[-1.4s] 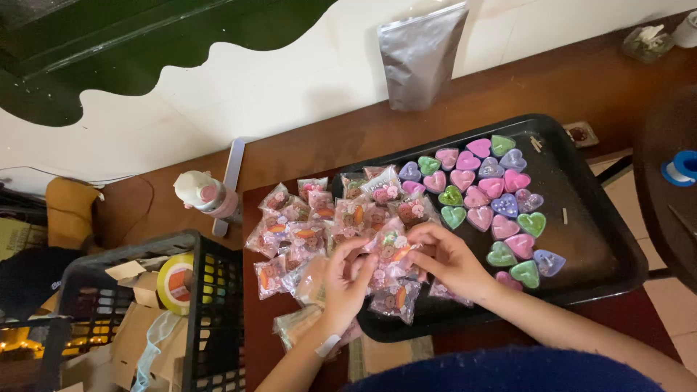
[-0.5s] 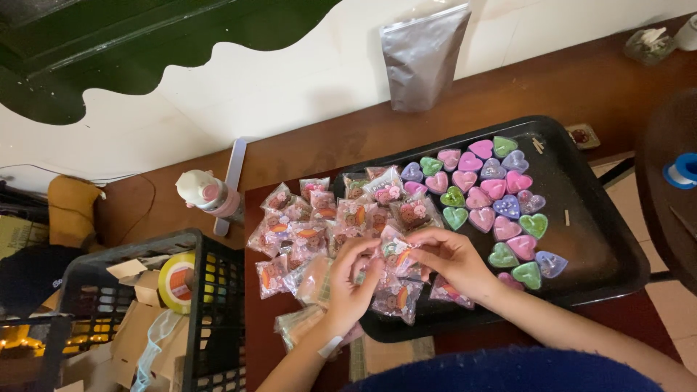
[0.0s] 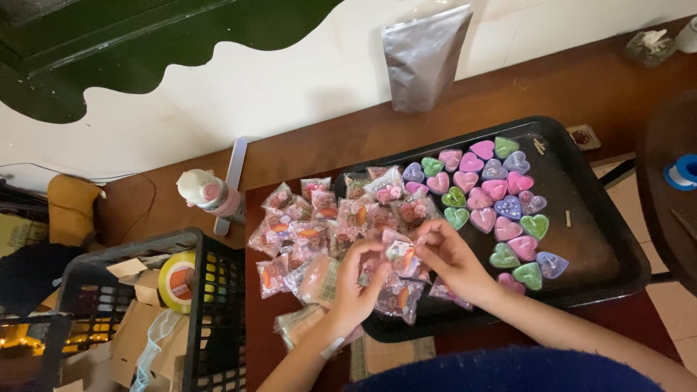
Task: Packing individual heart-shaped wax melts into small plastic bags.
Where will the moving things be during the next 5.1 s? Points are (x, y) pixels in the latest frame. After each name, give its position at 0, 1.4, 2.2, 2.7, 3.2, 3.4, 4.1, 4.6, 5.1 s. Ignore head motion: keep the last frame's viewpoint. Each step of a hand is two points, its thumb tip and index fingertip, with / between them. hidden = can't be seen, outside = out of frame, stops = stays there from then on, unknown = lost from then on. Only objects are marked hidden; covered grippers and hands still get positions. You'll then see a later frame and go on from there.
left hand: (388, 264)/(384, 248) (381, 262)/(376, 251) (390, 264)/(380, 259) (386, 264)/(389, 239) (385, 263)/(385, 247) (395, 272)/(389, 246) (403, 278)/(378, 255) (402, 279)/(387, 251) (386, 263)/(382, 261)
right hand: (419, 251)/(417, 235) (413, 264)/(413, 248) (414, 265)/(407, 230) (414, 267)/(404, 239) (414, 262)/(408, 235) (415, 262)/(411, 242) (414, 262)/(416, 253) (418, 253)/(414, 244) (419, 259)/(421, 252)

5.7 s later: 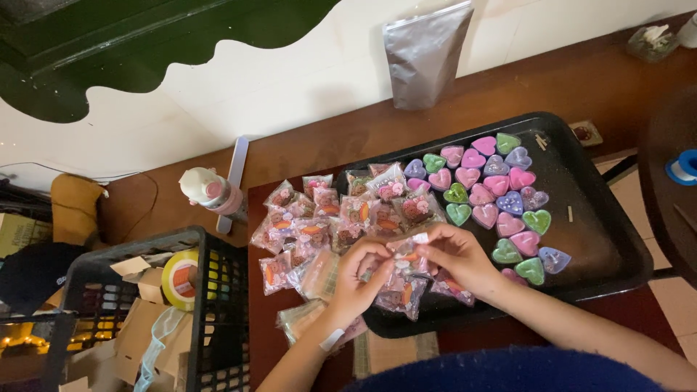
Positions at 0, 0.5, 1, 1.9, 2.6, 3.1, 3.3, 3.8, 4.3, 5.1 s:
pink carrot-print bag with wax melt: (407, 255) (404, 250) (401, 247) (399, 243) (414, 264) (413, 273) (412, 265) (405, 260) (409, 257) (403, 239)
left hand: (391, 264)/(388, 256) (384, 261)/(382, 253) (385, 260)/(377, 239) (396, 268)/(383, 230) (382, 254)/(378, 229) (380, 255)/(396, 254) (388, 261)/(392, 251) (379, 254)/(383, 246) (383, 256)/(389, 246) (397, 267)/(400, 261)
right hand: (422, 250)/(423, 249) (409, 275)/(411, 232) (411, 270)/(416, 241) (415, 266)/(418, 227) (426, 254)/(430, 257) (426, 267)/(435, 273) (430, 260)/(429, 267) (419, 262)/(420, 247) (423, 252)/(423, 242) (413, 265)/(412, 248)

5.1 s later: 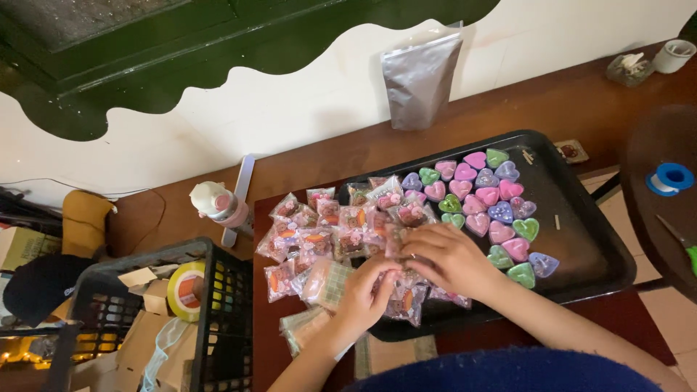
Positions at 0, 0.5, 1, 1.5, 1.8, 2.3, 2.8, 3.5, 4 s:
sealed pink bag with wax melt: (449, 295) (446, 282) (452, 273) (459, 261) stops
stack of empty patterned bags: (327, 284) (327, 284) (327, 284) (338, 283) (333, 280) (354, 311) (353, 299) (361, 301) (372, 306)
green checked plastic bag: hidden hidden hidden hidden hidden (356, 265) (357, 247) (392, 234) (394, 246)
left hand: (393, 272)/(396, 266) (381, 264)/(386, 261) (377, 262)/(384, 262) (280, 281)/(313, 240) (283, 291)/(312, 246) (386, 292)/(367, 304) (397, 301)/(399, 295) (384, 287)/(385, 277) (385, 272)/(397, 255)
right hand: (409, 268)/(407, 252) (451, 303)/(438, 269) (457, 245)/(454, 224) (373, 308)/(346, 285) (360, 291)/(351, 286) (367, 254)/(365, 248) (367, 227)/(367, 223) (419, 231)/(420, 221) (413, 264)/(417, 254)

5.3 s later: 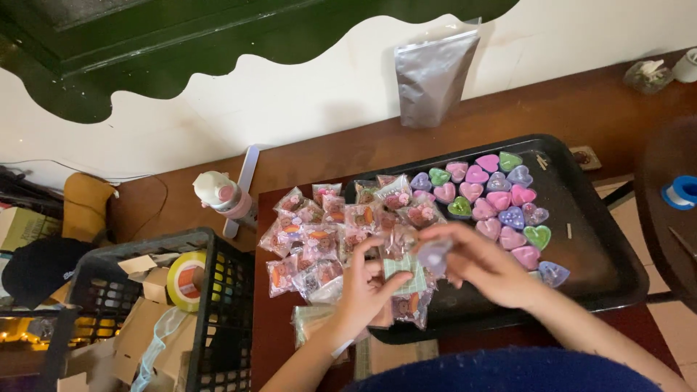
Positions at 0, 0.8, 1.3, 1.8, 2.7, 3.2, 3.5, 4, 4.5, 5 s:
mint green heart wax melt: (433, 256) (407, 265) (404, 265) (403, 268) (404, 273) (410, 266) (404, 268) (402, 269) hidden hidden
left hand: (406, 276)/(385, 240) (416, 292)/(396, 253) (417, 293)/(393, 249) (416, 293)/(385, 251) (416, 290)/(384, 247) (407, 284)/(385, 245) (404, 280)/(393, 256) (401, 279)/(388, 262) (392, 272)/(387, 265) (395, 268)/(389, 260)
right hand: (450, 264)/(424, 234) (422, 274)/(415, 251) (421, 275)/(416, 262) (422, 276)/(415, 259) (422, 262)/(425, 244) (431, 256)/(432, 249) (421, 269)/(421, 246) (417, 275)/(418, 244) (423, 261)/(420, 253) (423, 260)/(416, 253)

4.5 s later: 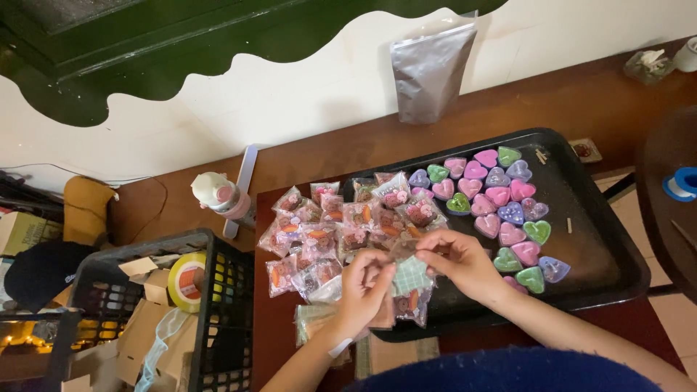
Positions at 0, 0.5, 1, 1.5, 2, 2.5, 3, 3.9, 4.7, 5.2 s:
green checked plastic bag: (411, 271) (412, 272) (413, 271) (409, 268) (409, 265) (401, 254) (418, 236) (407, 252) (397, 248) (392, 255)
left hand: (392, 269)/(387, 262) (395, 265)/(388, 257) (388, 262)/(392, 259) (377, 255)/(387, 255) (389, 260)/(379, 235) (382, 266)/(377, 240) (403, 274)/(399, 267) (385, 262)/(381, 261) (392, 273)/(370, 259) (392, 276)/(369, 264)
right hand: (423, 258)/(420, 249) (423, 256)/(416, 249) (428, 256)/(421, 259) (435, 260)/(416, 257) (423, 253)/(420, 229) (407, 284)/(405, 237) (442, 234)/(417, 233) (412, 275)/(408, 238) (421, 259)/(410, 246) (419, 271)/(419, 263)

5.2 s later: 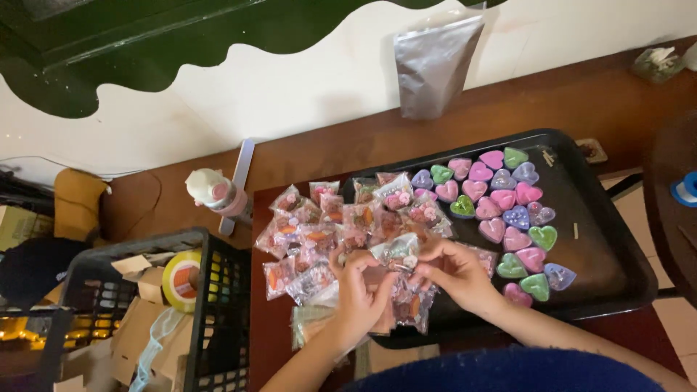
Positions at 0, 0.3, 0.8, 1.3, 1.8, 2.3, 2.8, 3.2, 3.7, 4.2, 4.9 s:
left hand: (395, 275)/(372, 263) (398, 275)/(383, 261) (395, 271)/(388, 255) (411, 285)/(379, 257) (411, 284)/(383, 259) (407, 278)/(385, 256) (406, 276)/(387, 252) (403, 275)/(382, 249) (394, 272)/(380, 263) (402, 275)/(389, 269) (396, 274)/(382, 255)
right hand: (423, 270)/(422, 262) (421, 274)/(423, 270) (424, 266)/(424, 260) (419, 279)/(417, 272) (424, 264)/(424, 264) (422, 268)/(426, 269) (425, 262)/(428, 260) (419, 275)/(418, 249) (420, 270)/(416, 249) (416, 280)/(417, 259) (421, 270)/(416, 243)

